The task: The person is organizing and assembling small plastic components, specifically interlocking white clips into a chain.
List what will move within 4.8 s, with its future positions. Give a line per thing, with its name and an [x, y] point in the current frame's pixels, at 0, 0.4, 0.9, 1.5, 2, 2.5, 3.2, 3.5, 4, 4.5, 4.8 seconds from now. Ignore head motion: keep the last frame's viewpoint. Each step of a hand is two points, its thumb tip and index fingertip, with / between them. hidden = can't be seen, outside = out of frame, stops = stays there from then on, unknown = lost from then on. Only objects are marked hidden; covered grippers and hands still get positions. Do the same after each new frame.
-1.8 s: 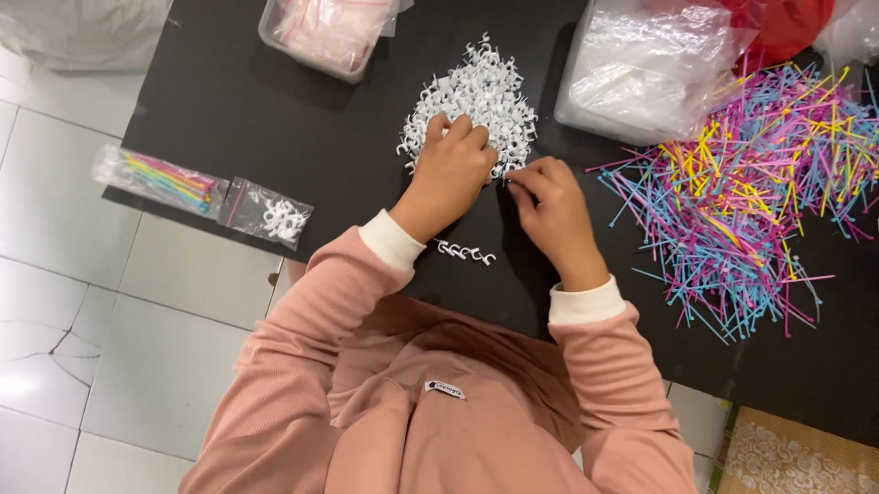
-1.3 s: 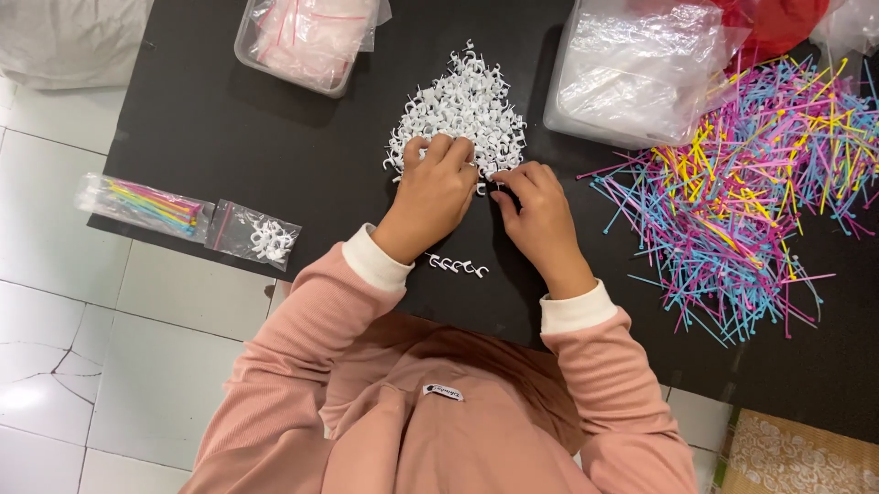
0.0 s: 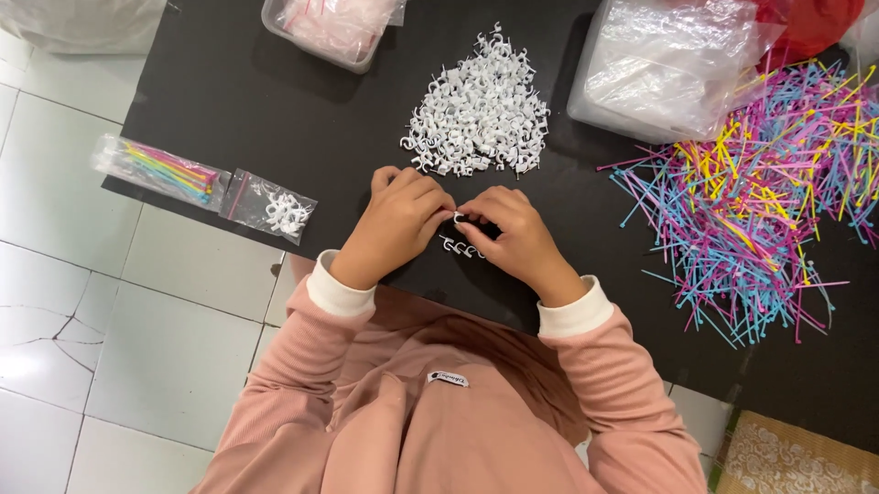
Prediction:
white cable clip: hidden hidden hidden [529, 171] [522, 169] [529, 169] [534, 151] [532, 157] [532, 160] [503, 198] [470, 225]
left hand: [450, 212]/[446, 211] [441, 220]/[440, 217] [443, 219]/[443, 213] [505, 174]/[509, 160] [513, 170]/[513, 159] [524, 176]/[519, 166] [526, 167]/[538, 141] [524, 164]/[541, 118] [526, 161]/[541, 137] [457, 209]/[460, 204] [448, 228]/[448, 217]
right hand: [461, 222]/[460, 210] [455, 233]/[454, 221] [458, 235]/[454, 221] [539, 169]/[535, 165] [525, 176]/[524, 170] [537, 171]/[533, 171] [541, 162]/[543, 145] [530, 168]/[528, 148] [532, 167]/[532, 160] [508, 197]/[505, 191] [474, 220]/[473, 218]

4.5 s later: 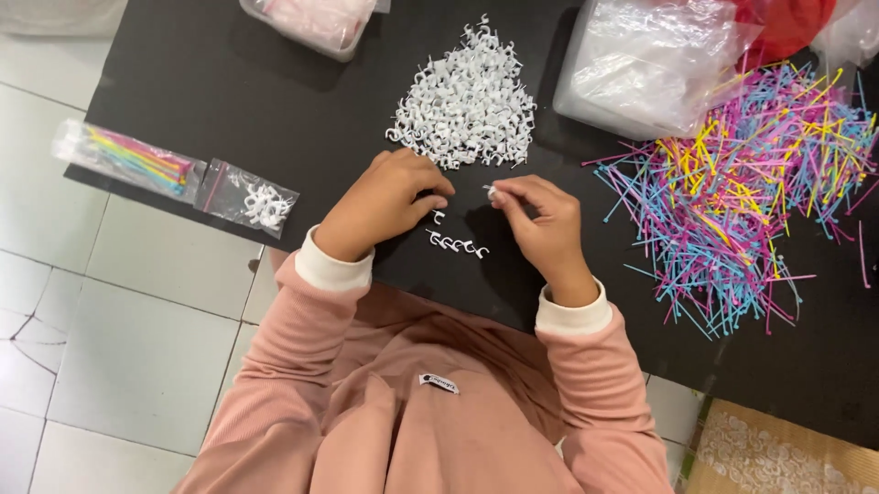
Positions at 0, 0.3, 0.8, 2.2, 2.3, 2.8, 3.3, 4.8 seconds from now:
white cable clip: [492, 192] [460, 218] [457, 223] stops
white cable clip: hidden hidden hidden [489, 139] [487, 133] [490, 133] [492, 134] [475, 221]
left hand: [444, 203]/[448, 198] [436, 222]/[436, 211] [438, 221]/[437, 214] [457, 125]/[457, 139] [464, 133]/[463, 132] [480, 135]/[489, 129] [490, 137]/[501, 125] [458, 210]/[454, 204]
right hand: [496, 191]/[494, 185] [462, 214]/[461, 213] [458, 220]/[455, 219] [496, 140]/[491, 134] [490, 135]/[487, 126] [481, 135]/[482, 119] [496, 129]/[498, 122] [479, 212]/[477, 214]

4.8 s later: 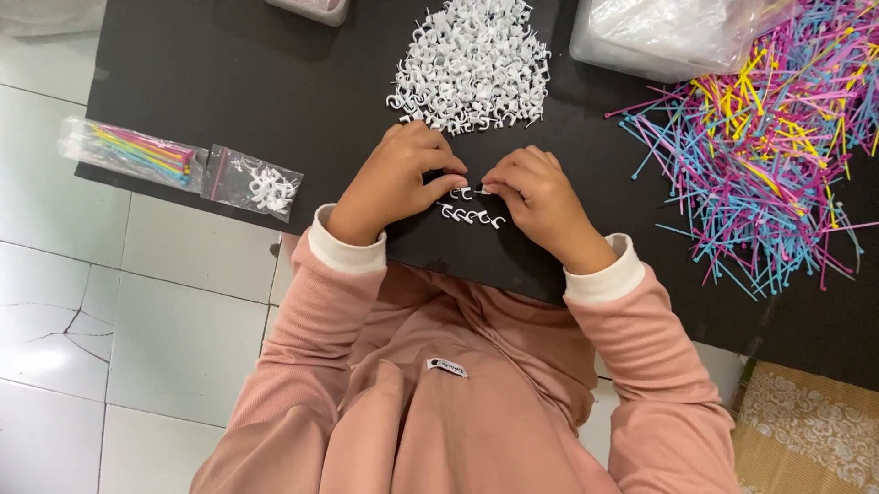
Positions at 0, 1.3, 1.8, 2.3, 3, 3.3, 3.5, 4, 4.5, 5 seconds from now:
white cable clip: hidden hidden hidden [490, 125] [496, 122] [496, 129] [491, 130] [501, 130] [499, 189] [489, 200]
left hand: [464, 180]/[460, 173] [466, 191]/[463, 185] [476, 114]/[473, 120] [477, 118]/[474, 127] [479, 127]/[483, 121] [477, 125]/[478, 125] [480, 128]/[482, 124] [493, 125]/[486, 129] [457, 181]/[462, 171] [462, 204]/[461, 192]
right hand: [488, 180]/[486, 182] [478, 189]/[477, 186] [487, 140]/[488, 131] [494, 131]/[495, 133] [500, 127]/[502, 126] [504, 129]/[503, 126] [501, 134]/[501, 131] [502, 136]/[502, 125] [502, 191]/[497, 178] [491, 203]/[489, 190]

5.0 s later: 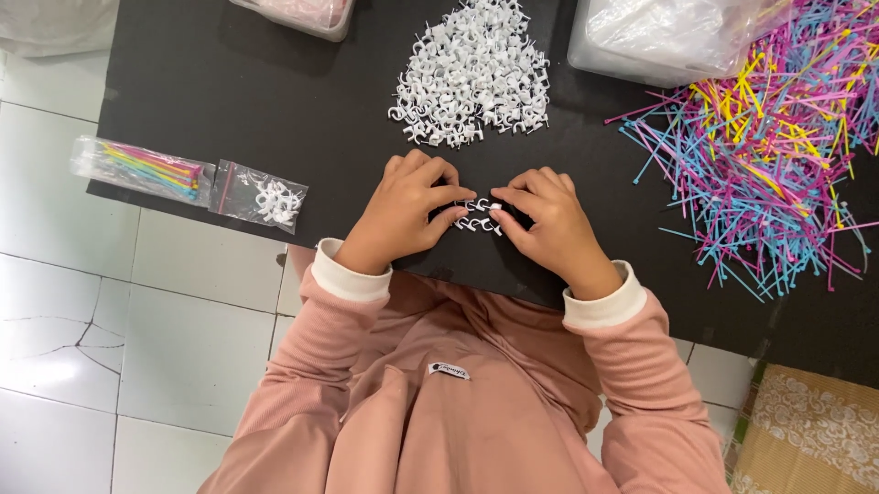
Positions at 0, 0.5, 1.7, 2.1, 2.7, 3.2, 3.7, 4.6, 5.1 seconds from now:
white cable clip: hidden hidden [523, 129] [523, 121] [552, 108] [558, 126] [545, 134] [501, 208] [500, 209]
left hand: [467, 211]/[466, 199] [469, 214]/[468, 202] [514, 113]/[508, 121] [510, 122]/[503, 120] [545, 108]/[548, 104] [554, 134]/[552, 132] [554, 142]/[550, 116] [499, 202]/[489, 196] [497, 206]/[489, 200]
right hand: [497, 209]/[494, 196] [495, 209]/[492, 202] [527, 128]/[531, 120] [528, 127]/[528, 124] [548, 116]/[548, 112] [546, 127]/[561, 98] [540, 136]/[544, 124] [512, 211]/[510, 200] [504, 211]/[506, 204]

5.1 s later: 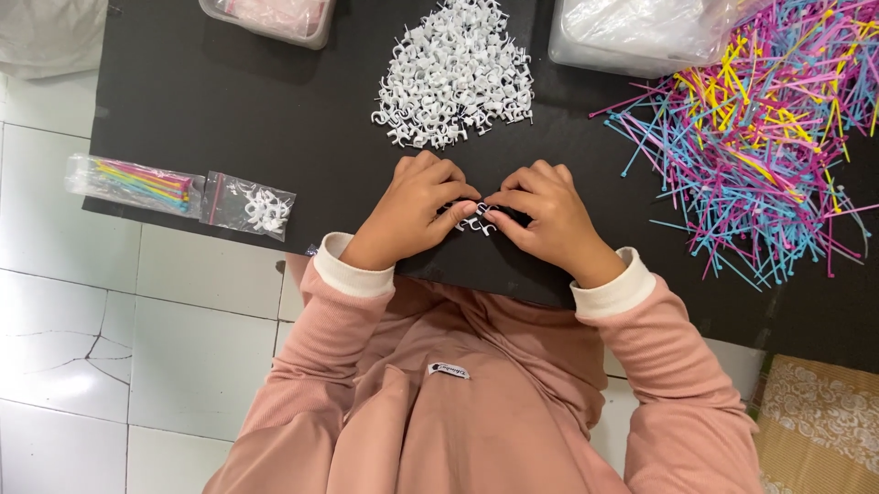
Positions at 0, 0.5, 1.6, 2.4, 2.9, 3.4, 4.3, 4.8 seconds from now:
row of white cable clips: [472, 225] [472, 225] [470, 227] [463, 227] [463, 227] [463, 227] [455, 226] [453, 225]
left hand: [479, 207]/[472, 200] [481, 238]/[468, 216] [475, 233]/[469, 220] [454, 214]/[456, 192] [443, 207]/[461, 192] [443, 207]/[460, 198] [440, 199]/[443, 183] [438, 198]/[447, 188]
right hand: [488, 211]/[490, 204] [489, 237]/[501, 227] [485, 232]/[491, 223] [502, 211]/[488, 195] [497, 210]/[466, 203] [459, 237]/[464, 202] [450, 224]/[459, 212] [469, 212]/[465, 199]

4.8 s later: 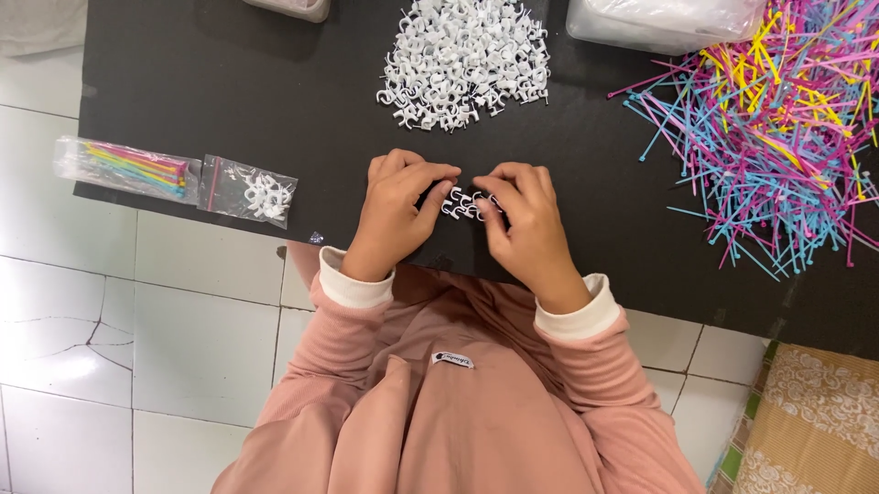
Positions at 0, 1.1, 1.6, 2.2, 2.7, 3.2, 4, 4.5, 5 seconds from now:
left hand: [449, 183]/[458, 172] [455, 219]/[461, 190] [448, 218]/[455, 187] [451, 219]/[454, 191] [480, 170]/[483, 145] [499, 94]/[500, 74] [499, 77]/[495, 71] [508, 67]/[502, 73] [528, 66]/[526, 60]
right hand: [481, 198]/[477, 184] [469, 223]/[476, 193] [464, 223]/[474, 191] [462, 221]/[471, 194] [510, 192]/[513, 159] [526, 106]/[522, 96] [521, 102]/[513, 103] [520, 103]/[512, 104] [527, 100]/[544, 57]

